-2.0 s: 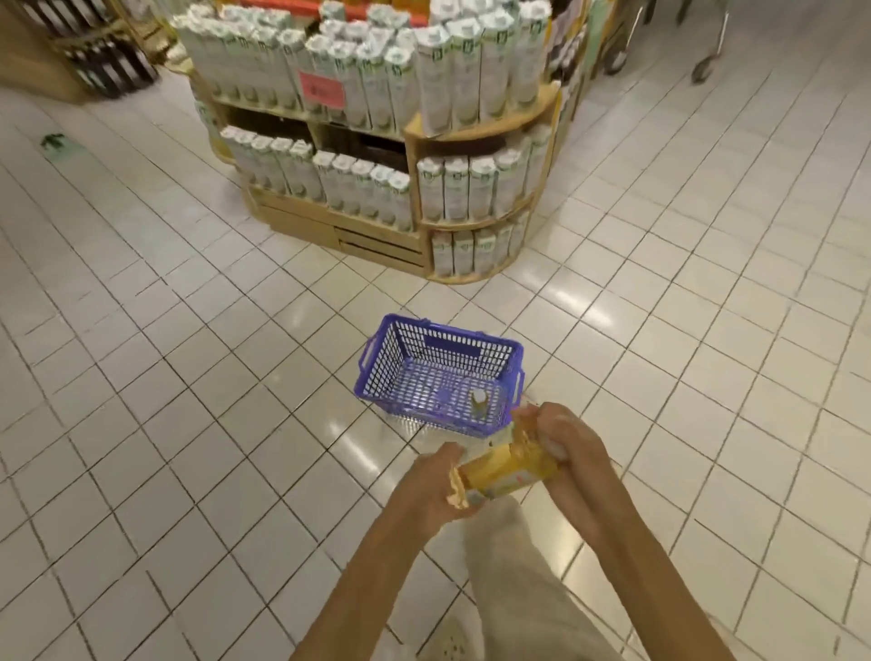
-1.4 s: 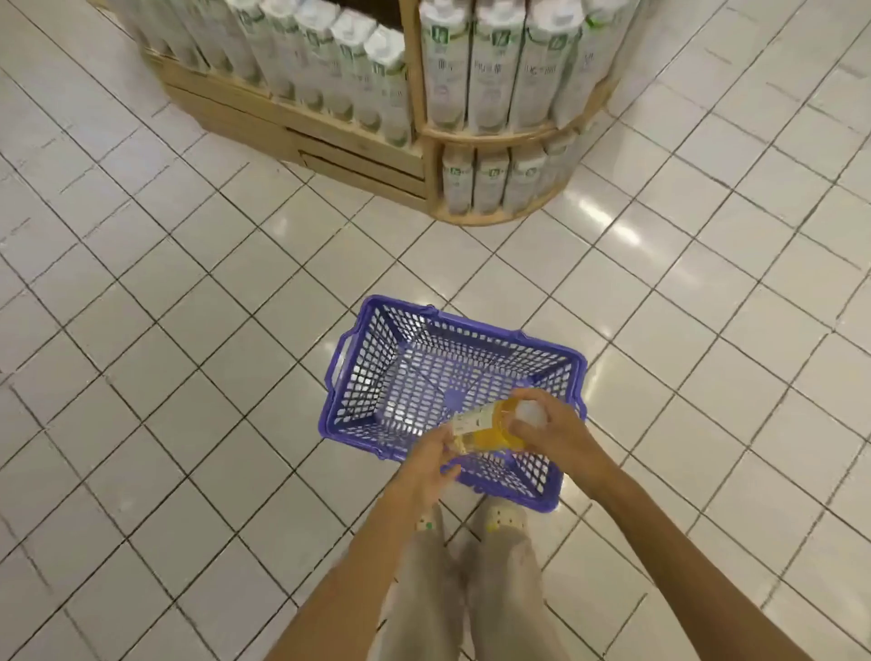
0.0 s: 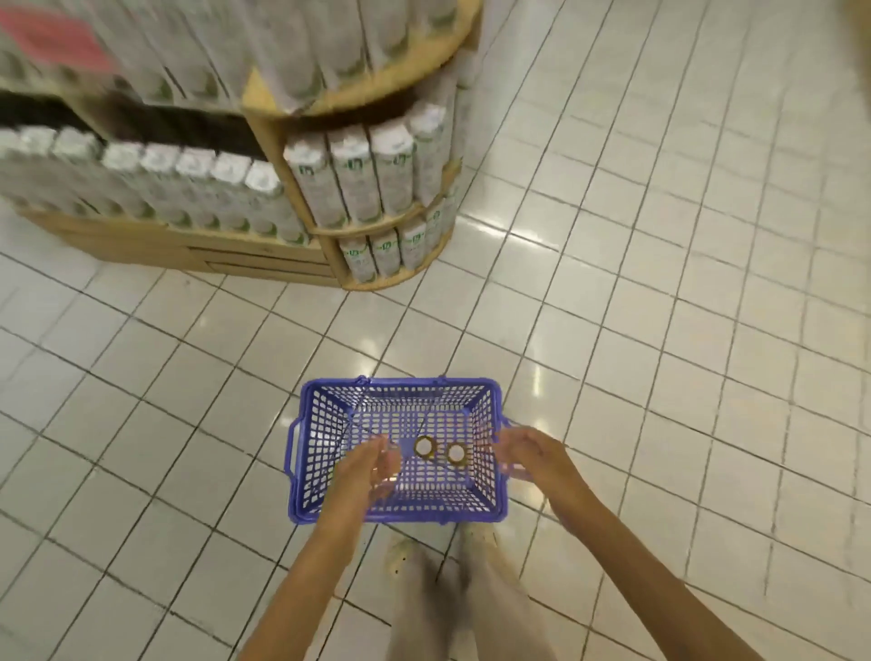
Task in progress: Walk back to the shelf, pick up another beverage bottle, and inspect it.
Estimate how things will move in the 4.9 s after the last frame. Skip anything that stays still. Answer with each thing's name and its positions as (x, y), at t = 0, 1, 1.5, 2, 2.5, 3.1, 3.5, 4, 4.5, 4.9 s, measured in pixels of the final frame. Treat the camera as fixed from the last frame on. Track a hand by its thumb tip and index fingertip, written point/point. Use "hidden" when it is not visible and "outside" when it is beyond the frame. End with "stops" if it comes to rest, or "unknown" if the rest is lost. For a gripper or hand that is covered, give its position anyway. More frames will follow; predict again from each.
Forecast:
left hand: (385, 445)/(397, 448) outside unknown
right hand: (500, 444)/(495, 440) outside unknown

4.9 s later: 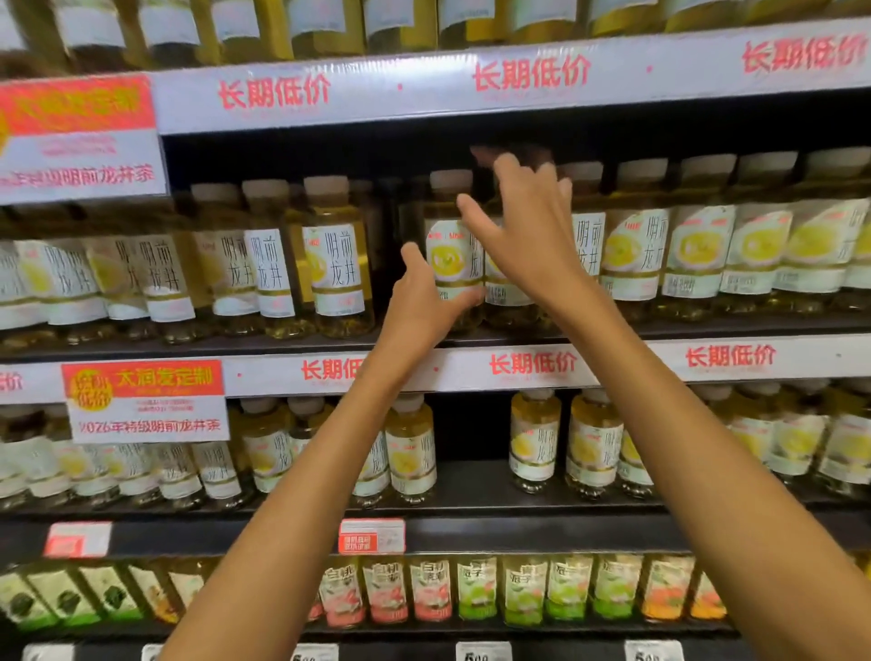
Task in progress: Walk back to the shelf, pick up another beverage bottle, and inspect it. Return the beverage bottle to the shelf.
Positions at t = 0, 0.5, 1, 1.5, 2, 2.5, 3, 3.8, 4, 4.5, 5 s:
yellow tea bottle with white cap: (452, 251) (448, 247) (442, 347) (449, 489) (458, 589) (438, 618) (450, 628) (496, 583) (502, 578) (497, 567) (498, 577)
left hand: (482, 287)/(436, 255) (475, 280)/(443, 239) (440, 384)/(451, 360) (397, 504)/(459, 489) (407, 605)/(464, 602) (391, 625)/(458, 638) (394, 626)/(464, 628) (457, 569)/(500, 578) (458, 563)/(503, 572) (467, 527)/(503, 551) (461, 540)/(538, 591)
right hand: (463, 192)/(482, 168) (442, 167)/(458, 154) (431, 241)/(411, 232) (458, 361)/(420, 372) (468, 447)/(433, 461) (454, 496)/(427, 484) (457, 511)/(440, 485) (519, 477)/(488, 458) (525, 471)/(493, 453) (495, 449)/(471, 446) (512, 438)/(470, 440)

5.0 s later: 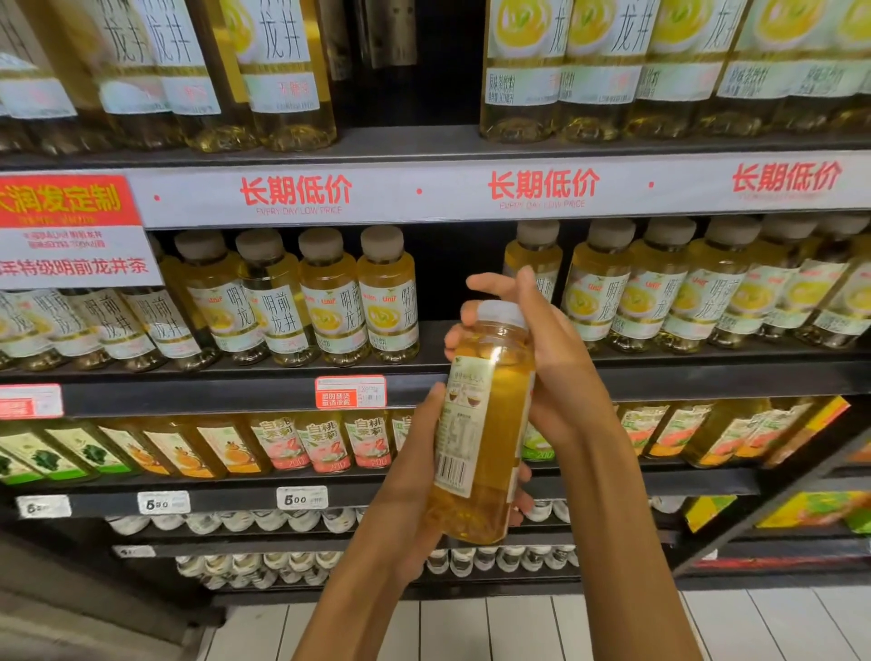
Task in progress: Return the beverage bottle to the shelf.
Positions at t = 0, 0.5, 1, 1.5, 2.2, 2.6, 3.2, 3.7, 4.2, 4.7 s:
yellow tea bottle with white cap: (485, 424) (487, 419) (485, 421) (473, 406) (484, 409) (482, 406) (480, 420) (481, 416) (490, 405) (483, 406)
left hand: (448, 387)/(528, 434) (442, 377)/(488, 398) (443, 375)/(511, 423) (436, 371)/(508, 416) (454, 388)/(528, 436) (449, 392)/(501, 398) (439, 400)/(505, 422) (435, 398)/(504, 419) (475, 396)/(559, 440) (467, 396)/(550, 414)
right hand: (513, 274)/(461, 281) (513, 272)/(466, 277) (501, 280)/(463, 276) (480, 278)/(443, 274) (502, 269)/(468, 272) (505, 278)/(470, 277) (502, 292)/(470, 295) (500, 277)/(461, 281) (513, 272)/(463, 279) (485, 295)/(447, 304)

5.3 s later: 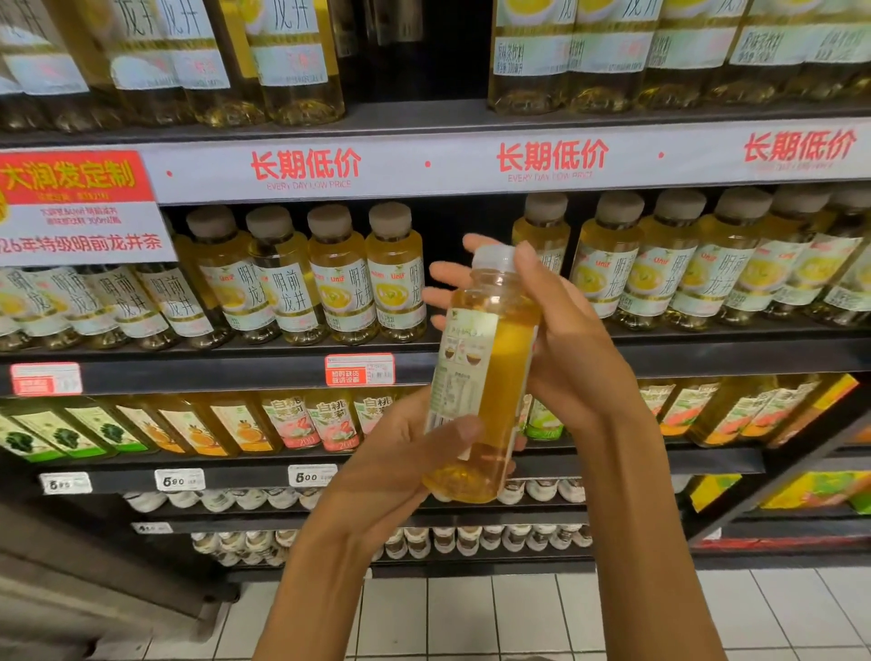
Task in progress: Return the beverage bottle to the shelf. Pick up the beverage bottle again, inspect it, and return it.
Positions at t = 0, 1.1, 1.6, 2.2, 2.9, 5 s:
yellow tea bottle with white cap: (480, 376) (499, 344) (497, 360) (477, 366) (483, 380) (506, 369)
left hand: (491, 428)/(512, 384) (521, 446)/(500, 354) (492, 359)/(516, 362) (432, 354)/(489, 357) (438, 358)/(506, 372) (478, 371)/(542, 413)
right hand: (510, 247)/(465, 238) (528, 246)/(473, 240) (535, 240)/(491, 231) (515, 243)/(473, 238) (527, 244)/(469, 250) (525, 261)/(472, 272)

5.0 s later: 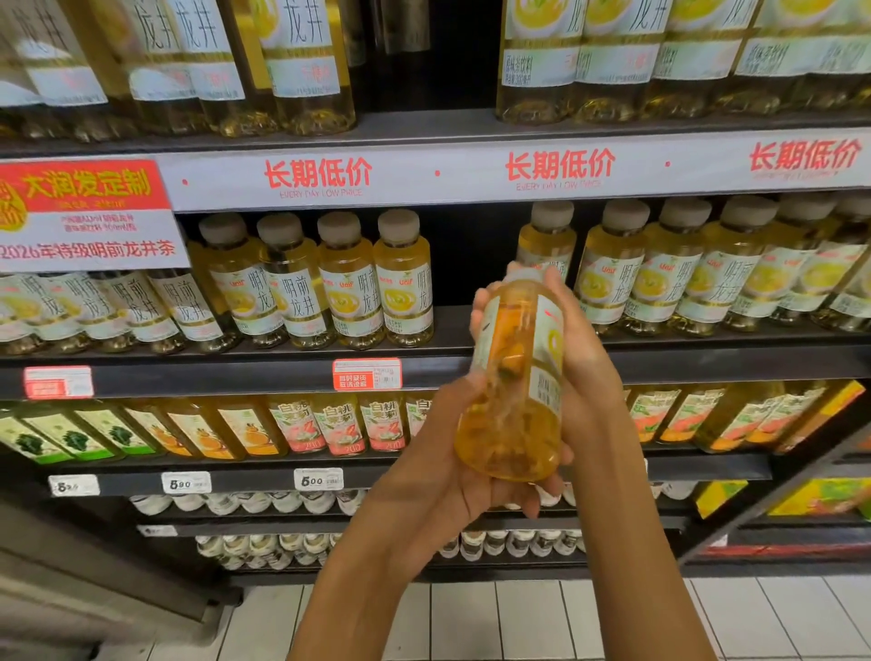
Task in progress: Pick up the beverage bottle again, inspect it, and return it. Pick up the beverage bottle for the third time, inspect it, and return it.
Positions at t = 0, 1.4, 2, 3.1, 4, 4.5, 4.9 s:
yellow tea bottle with white cap: (514, 375) (521, 371) (495, 369) (512, 387) (503, 386) (515, 384) (513, 360)
left hand: (487, 377)/(550, 418) (492, 407)/(506, 381) (444, 360)/(514, 372) (469, 364)/(525, 387) (465, 373)/(522, 397) (526, 415)/(532, 403) (530, 437)/(504, 357)
right hand: (532, 268)/(480, 278) (575, 252)/(508, 233) (547, 239)/(496, 233) (540, 266)/(505, 270) (549, 269)/(500, 268) (545, 266)/(514, 247) (553, 300)/(486, 272)

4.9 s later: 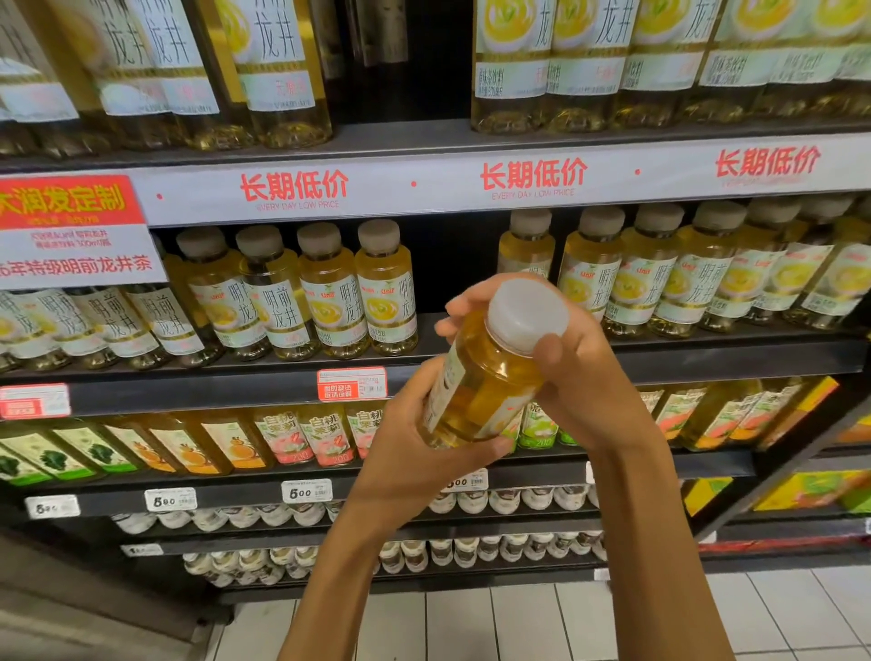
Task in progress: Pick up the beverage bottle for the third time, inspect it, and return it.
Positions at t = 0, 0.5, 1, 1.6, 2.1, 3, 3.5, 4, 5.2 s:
yellow tea bottle with white cap: (490, 368) (480, 361) (494, 375) (467, 269) outside outside outside stops
yellow tea bottle with white cap: (512, 52) (512, 52) (512, 52) (512, 52) (512, 52) (512, 52) (512, 52) outside (513, 207)
left hand: (511, 443)/(485, 364) (499, 430)/(465, 369) (514, 425)/(497, 383) (477, 302)/(475, 271) (437, 68)/outside (425, 37)/outside (445, 87)/(406, 27) (456, 80)/(442, 6) (542, 249)/(539, 232)
right hand: (522, 310)/(461, 282) (504, 291)/(462, 254) (526, 265)/(498, 255) (485, 132)/(459, 125) outside outside outside outside (526, 44)/(467, 64)

